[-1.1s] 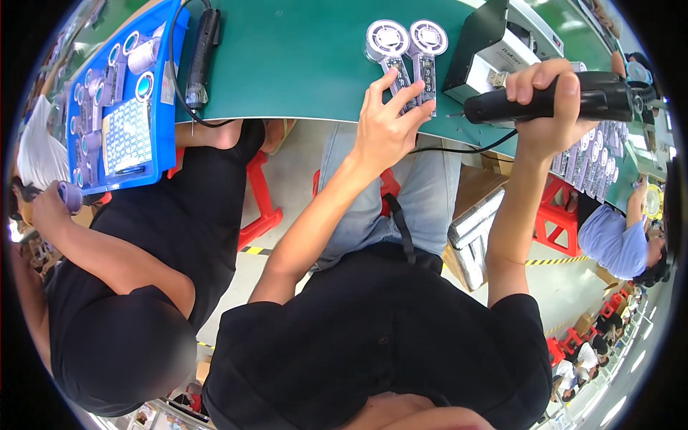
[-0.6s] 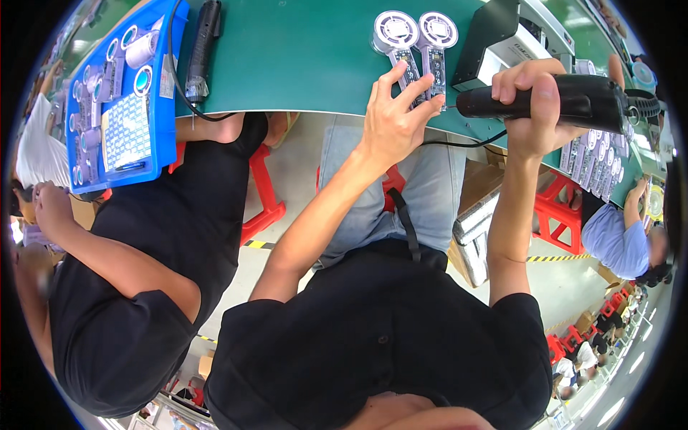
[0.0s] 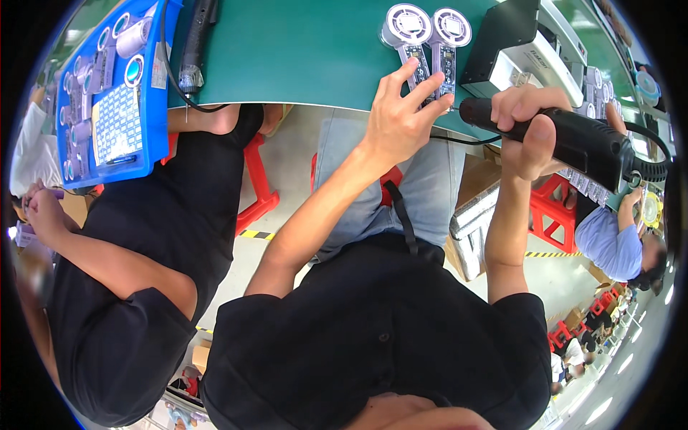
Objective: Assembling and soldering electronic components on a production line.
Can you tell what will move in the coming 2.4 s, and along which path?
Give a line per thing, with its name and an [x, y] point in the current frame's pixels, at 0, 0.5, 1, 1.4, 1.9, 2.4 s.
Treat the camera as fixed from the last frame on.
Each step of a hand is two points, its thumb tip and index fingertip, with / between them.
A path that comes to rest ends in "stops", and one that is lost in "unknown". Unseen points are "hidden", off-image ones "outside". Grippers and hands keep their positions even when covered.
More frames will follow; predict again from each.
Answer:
black electric screwdriver: [550, 132] [627, 139] [607, 104] [573, 126] [563, 123] [549, 139]
left hand: [437, 110]/[447, 101] [449, 106]/[458, 92] stops
right hand: [537, 118]/[522, 107] [648, 117]/[637, 115] [632, 88]/[642, 87] [602, 131]/[573, 99] [579, 119]/[557, 94] [546, 136]/[532, 111]

